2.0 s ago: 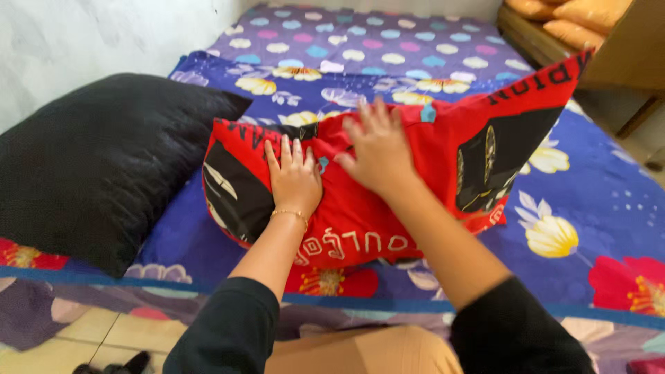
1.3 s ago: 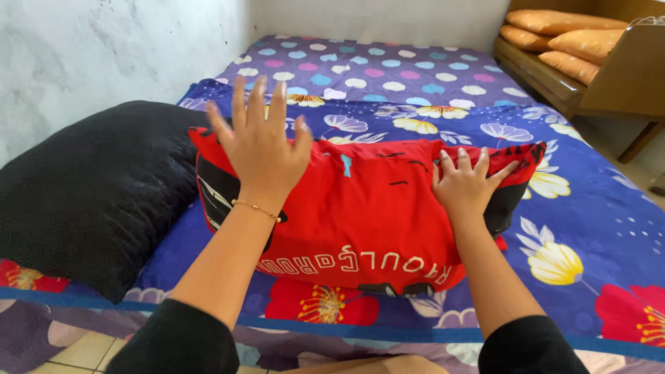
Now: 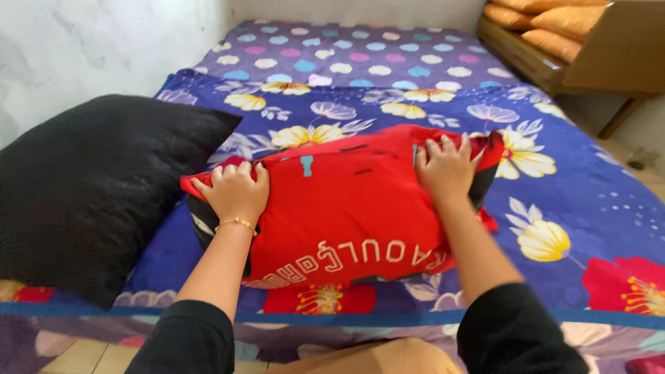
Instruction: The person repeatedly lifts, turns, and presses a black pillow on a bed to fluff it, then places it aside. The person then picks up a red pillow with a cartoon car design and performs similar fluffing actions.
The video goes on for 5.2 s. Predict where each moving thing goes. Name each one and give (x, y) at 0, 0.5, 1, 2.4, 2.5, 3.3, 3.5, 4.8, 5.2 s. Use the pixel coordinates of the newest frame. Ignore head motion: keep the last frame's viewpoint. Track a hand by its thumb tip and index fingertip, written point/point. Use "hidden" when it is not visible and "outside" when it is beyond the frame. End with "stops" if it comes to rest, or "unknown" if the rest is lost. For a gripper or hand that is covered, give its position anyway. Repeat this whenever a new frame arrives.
red pillow with cartoon car design: (343, 208) (339, 204) (353, 205) (343, 221) (347, 202) (365, 218) (358, 230) (364, 232) (351, 236)
left hand: (258, 167)/(247, 169) (331, 141)/(315, 129) (327, 186)/(309, 170) (256, 217)/(239, 169) (258, 178)/(248, 158) (294, 163)/(284, 143) (338, 208)/(325, 177) (289, 199)/(272, 176) (292, 197)/(273, 175)
right hand: (421, 143)/(430, 133) (416, 156)/(424, 153) (354, 141)/(363, 114) (464, 209)/(465, 157) (471, 178)/(474, 143) (479, 145)/(487, 127) (357, 191)/(366, 169) (340, 147)/(372, 110) (405, 185)/(417, 170)

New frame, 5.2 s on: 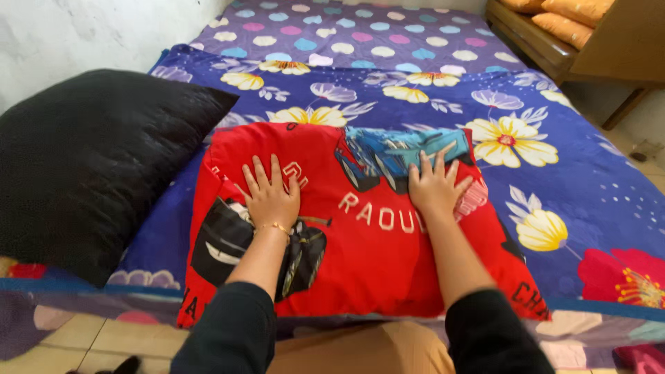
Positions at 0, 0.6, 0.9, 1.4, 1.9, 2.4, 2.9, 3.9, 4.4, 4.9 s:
left hand: (292, 179)/(271, 155) (291, 180)/(271, 156) (290, 177)/(270, 155) (222, 163)/(207, 159) (198, 170)/(217, 168) (226, 176)/(224, 172) (227, 179)/(213, 177) (298, 146)/(276, 124) (268, 175)/(235, 161) (225, 167)/(227, 157)
right hand: (409, 168)/(422, 153) (433, 137)/(448, 123) (402, 182)/(415, 158) (404, 184)/(416, 166) (405, 183)/(416, 166) (405, 184)/(417, 166) (405, 184)/(417, 166) (384, 128)/(396, 109) (392, 155)/(409, 138) (466, 157)/(465, 156)

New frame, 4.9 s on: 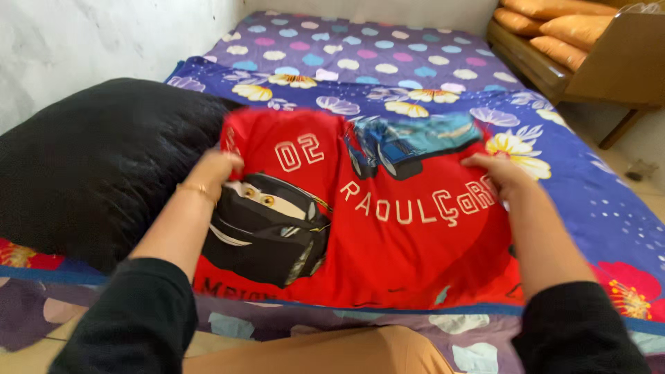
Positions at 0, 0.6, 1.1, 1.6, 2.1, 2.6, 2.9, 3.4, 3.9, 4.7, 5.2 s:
red pillow with cartoon car design: (362, 208) (359, 213) (355, 222) (354, 225) (352, 237) (359, 232) (356, 238) (349, 241) (349, 234) (347, 233) (354, 230)
left hand: (242, 163)/(243, 154) (219, 170)/(221, 172) (315, 181)/(300, 154) (237, 200)/(211, 205) (310, 218)/(293, 186) (306, 237)/(289, 204) (323, 195)/(301, 167) (310, 194)/(292, 169) (311, 187)/(294, 163) (361, 217)/(344, 186) (273, 172)/(240, 150)
right hand: (466, 163)/(465, 162) (483, 192)/(471, 187) (364, 181)/(371, 149) (465, 190)/(478, 192) (371, 216)/(383, 186) (334, 166)/(351, 142) (340, 182)/(355, 161) (403, 173)/(418, 158) (414, 169)/(429, 140) (414, 180)/(428, 163) (413, 182)/(426, 165)

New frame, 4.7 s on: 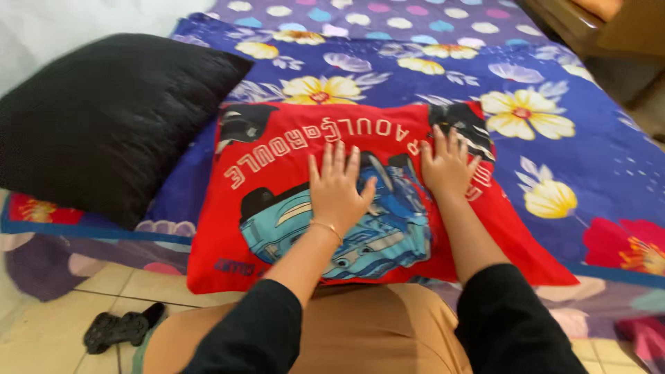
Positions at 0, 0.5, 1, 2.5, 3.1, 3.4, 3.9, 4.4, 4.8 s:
red pillow with cartoon car design: (355, 195) (363, 192) (356, 193) (364, 202) (351, 198) (357, 193) (354, 198) (355, 199) (380, 31)
left hand: (370, 177)/(352, 146) (280, 133)/(245, 112) (297, 141)/(278, 120) (292, 145)/(271, 124) (292, 147)/(269, 126) (290, 145)/(268, 124) (285, 141)/(251, 124) (248, 121)/(252, 132) outside
right hand: (424, 141)/(438, 123) (423, 143)/(437, 125) (426, 140)/(440, 120) (366, 141)/(378, 116) (417, 108)/(446, 87) (317, 197)/(323, 161) (475, 151)/(485, 163) (477, 116)/(457, 138) (647, 9)/outside

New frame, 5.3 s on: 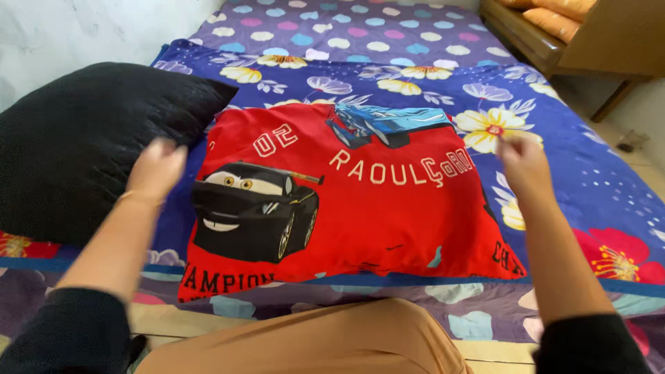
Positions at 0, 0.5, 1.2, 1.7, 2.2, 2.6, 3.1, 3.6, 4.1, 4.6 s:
red pillow with cartoon car design: (345, 192) (343, 198) (346, 207) (342, 217) (348, 206) (337, 211) (331, 211) (336, 209) (343, 207) (338, 209)
left hand: (182, 149)/(175, 146) (309, 198)/(297, 168) (310, 208)/(297, 174) (296, 167)/(277, 144) (297, 169)/(278, 146) (289, 168)/(270, 147) (355, 151)/(338, 124) (299, 154)/(271, 125) (254, 190)/(228, 163) (348, 207)/(337, 171)
right hand: (500, 147)/(499, 154) (351, 186)/(361, 158) (381, 161)/(395, 144) (379, 157)/(393, 141) (312, 157)/(323, 129) (402, 140)/(420, 121) (410, 163)/(429, 147) (418, 163)/(436, 150) stops

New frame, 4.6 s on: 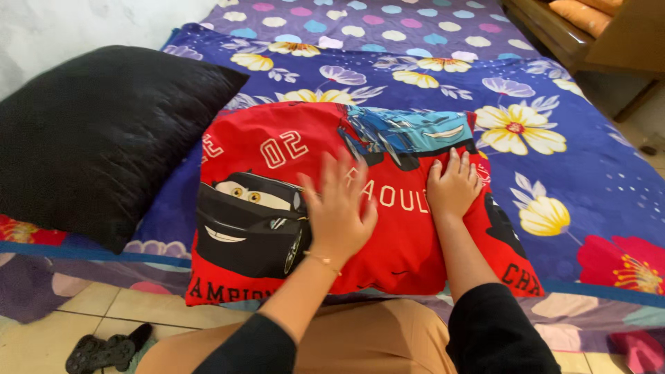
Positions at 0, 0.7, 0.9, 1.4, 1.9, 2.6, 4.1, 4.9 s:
left hand: (366, 204)/(357, 166) (402, 184)/(401, 155) (395, 187)/(393, 158) (401, 198)/(395, 166) (308, 163)/(293, 138) (307, 160)/(290, 134) (304, 160)/(286, 136) (248, 151)/(225, 160)
right hand: (440, 164)/(457, 151) (442, 164)/(461, 149) (441, 120)/(478, 97) (400, 147)/(410, 135) (402, 138)/(413, 127) (448, 162)/(470, 149) (338, 178)/(344, 146) (469, 139)/(464, 149)

